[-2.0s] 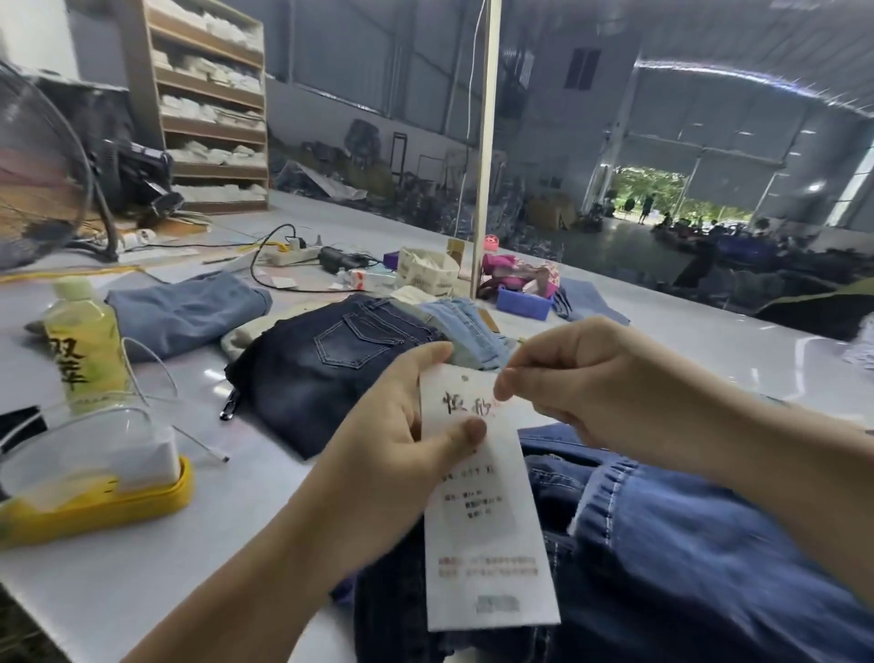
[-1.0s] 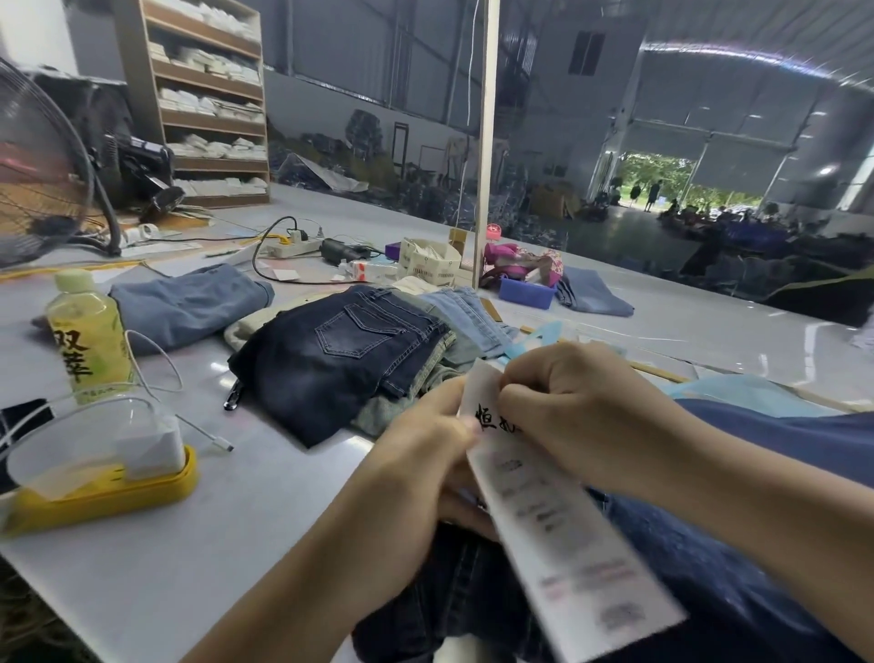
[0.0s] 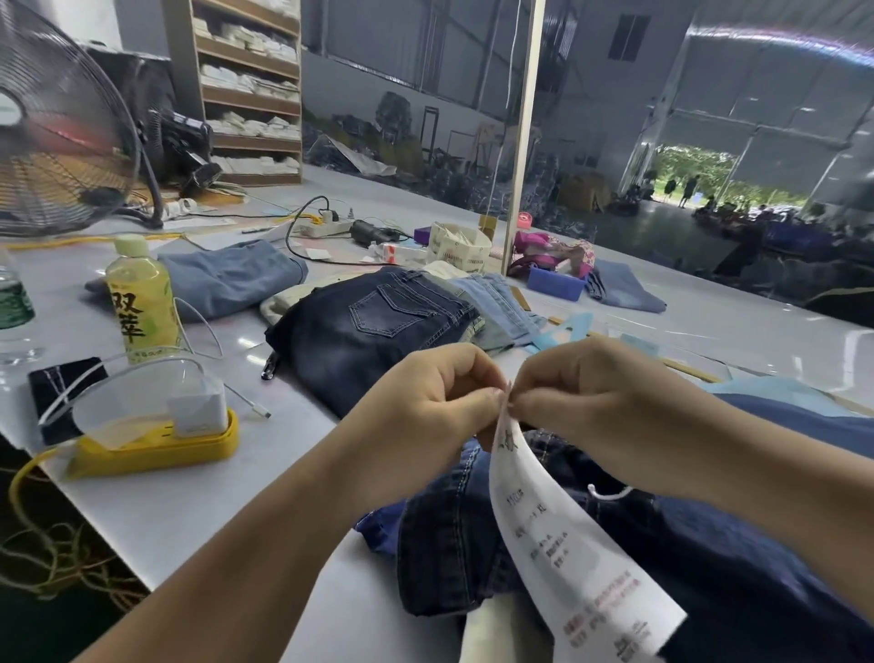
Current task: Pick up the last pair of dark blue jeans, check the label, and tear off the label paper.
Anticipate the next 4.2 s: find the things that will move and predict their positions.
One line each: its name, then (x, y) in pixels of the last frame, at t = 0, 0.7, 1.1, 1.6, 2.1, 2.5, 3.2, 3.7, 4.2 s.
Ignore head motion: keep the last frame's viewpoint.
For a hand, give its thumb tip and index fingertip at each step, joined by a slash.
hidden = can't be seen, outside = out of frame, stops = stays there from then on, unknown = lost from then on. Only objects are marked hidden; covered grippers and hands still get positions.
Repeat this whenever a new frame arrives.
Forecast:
white paper hang tag: (563, 554) (597, 549) (574, 560) (568, 532) (577, 534) (577, 535) (495, 488) (521, 505) (499, 513)
small size sticker: (549, 541) (584, 543) (584, 579) (569, 535) (577, 534) (574, 535) (494, 489) (522, 508) (493, 519)
white tag string: (601, 492) (604, 468) (480, 428) hidden hidden hidden (560, 387) (560, 393) (555, 410)
dark blue jeans: (649, 547) (656, 543) (656, 537) (663, 524) (660, 526) (662, 526) (683, 536) stops
left hand: (509, 398)/(515, 408) (462, 434)/(479, 436) (471, 416)/(478, 412) (481, 389)/(500, 385) (491, 392)/(508, 372) (497, 407)/(501, 411) (521, 322)/(534, 330) (545, 367)/(556, 363) (547, 374)/(552, 369)
right hand: (508, 390)/(514, 423) (517, 422)/(541, 437) (486, 428)/(501, 451) (490, 381)/(527, 405) (510, 398)/(531, 408) (495, 388)/(533, 407) (595, 401)/(574, 400) (572, 381)/(568, 360) (577, 403)/(566, 395)

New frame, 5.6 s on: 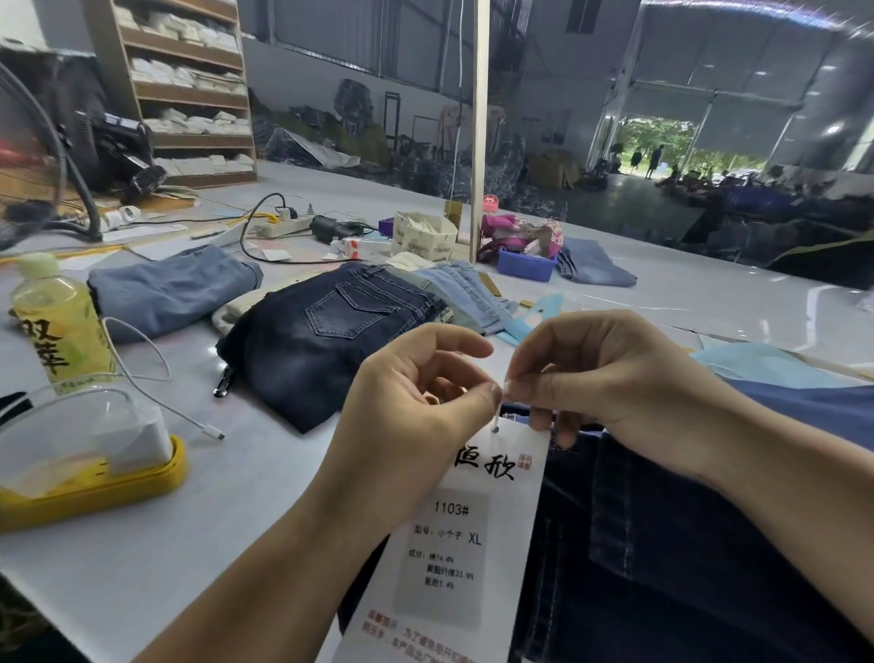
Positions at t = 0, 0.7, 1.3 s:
white paper hang tag: (448, 547) (451, 550) (420, 539)
small size sticker: (445, 555) (445, 559) (412, 550)
left hand: (507, 392)/(504, 356) (514, 396)/(500, 371) (523, 424)/(524, 376)
right hand: (505, 393)/(512, 390) (501, 396)/(506, 396) (510, 419)/(519, 414)

